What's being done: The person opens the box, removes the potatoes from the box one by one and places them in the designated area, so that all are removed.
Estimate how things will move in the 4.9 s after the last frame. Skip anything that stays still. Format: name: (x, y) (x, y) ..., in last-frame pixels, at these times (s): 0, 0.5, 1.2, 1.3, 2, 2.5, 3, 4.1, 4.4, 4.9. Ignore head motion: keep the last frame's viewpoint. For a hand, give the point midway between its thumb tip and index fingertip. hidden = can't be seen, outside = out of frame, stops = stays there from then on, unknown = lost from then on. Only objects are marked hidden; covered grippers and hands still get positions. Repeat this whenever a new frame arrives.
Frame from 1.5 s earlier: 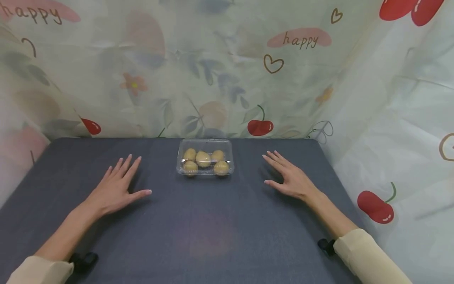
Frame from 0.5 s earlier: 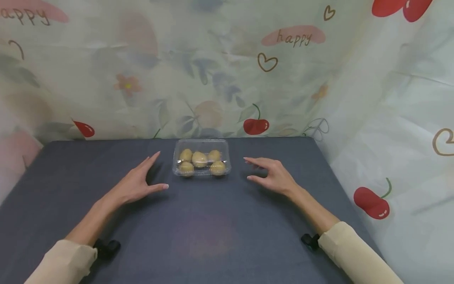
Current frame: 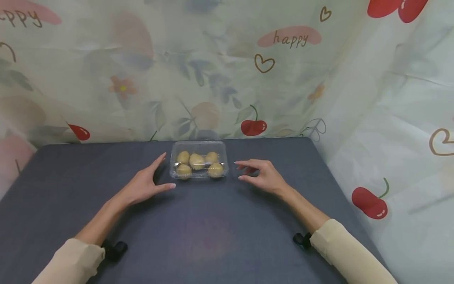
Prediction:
clear plastic box's hinged lid: (199, 157) (199, 157) (199, 157) (198, 156) (199, 156) (199, 156) (199, 155) (198, 151) (198, 145) (198, 141)
left hand: (172, 167) (178, 165) (180, 161) stops
right hand: (238, 171) (230, 172) (226, 171) (226, 171) (226, 171) (225, 171) (225, 170) (227, 160) (227, 153) (227, 146)

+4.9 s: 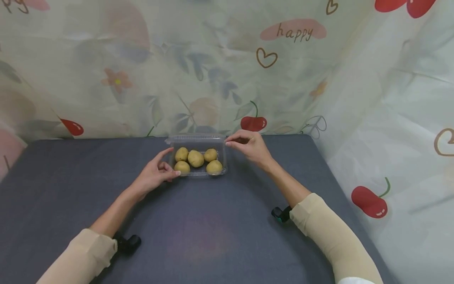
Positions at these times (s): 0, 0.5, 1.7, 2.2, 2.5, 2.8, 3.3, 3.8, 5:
clear plastic box's hinged lid: (196, 138) (197, 131) (198, 120) (199, 116) stops
right hand: (227, 144) (226, 134) (226, 111) (227, 111) (229, 115) (229, 124) (227, 136) (222, 147) (216, 163)

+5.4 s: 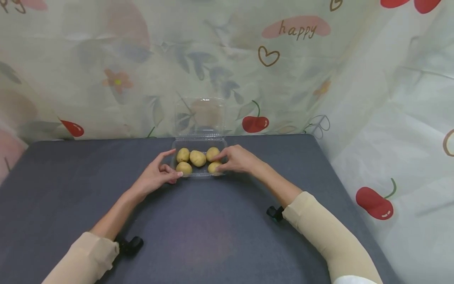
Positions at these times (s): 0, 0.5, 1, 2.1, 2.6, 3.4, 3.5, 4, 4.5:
small yellow potato: (216, 168) (213, 168) (212, 168) (221, 153) (232, 145) (236, 142) (236, 141) (242, 137) (247, 136)
right hand: (213, 164) (210, 167) (209, 167) (220, 151) (229, 144) (233, 140) (234, 140) (239, 135) (244, 135)

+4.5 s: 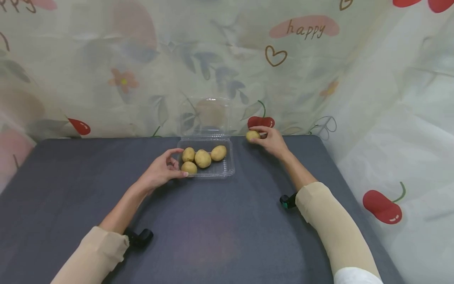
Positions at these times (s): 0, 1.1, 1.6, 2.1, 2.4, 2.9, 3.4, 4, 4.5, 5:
right hand: (249, 135) (255, 137) (256, 135) (256, 133) (254, 133) (247, 136) (242, 139) (236, 142) (228, 145) (224, 147)

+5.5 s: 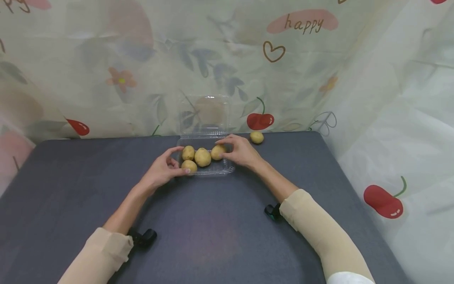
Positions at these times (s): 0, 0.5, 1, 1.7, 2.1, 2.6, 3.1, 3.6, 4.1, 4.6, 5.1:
small yellow potato: (219, 152) (218, 156) (220, 155) (221, 152) (224, 145) (233, 141) (245, 138) (255, 135) (263, 133) (273, 132) (276, 133)
right hand: (218, 150) (215, 156) (215, 156) (216, 153) (219, 147) (227, 144) (238, 140) (248, 137) (256, 135) (265, 132) (269, 133)

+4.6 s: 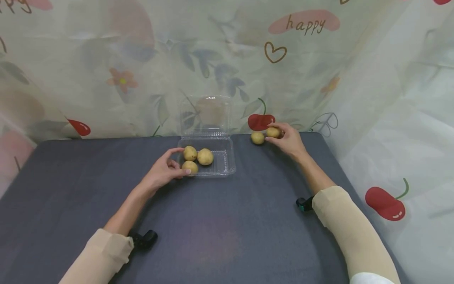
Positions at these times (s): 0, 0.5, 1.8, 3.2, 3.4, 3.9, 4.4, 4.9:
right hand: (266, 133) (270, 133) (267, 135) (257, 133) (253, 134) (245, 138) (233, 141) (224, 145)

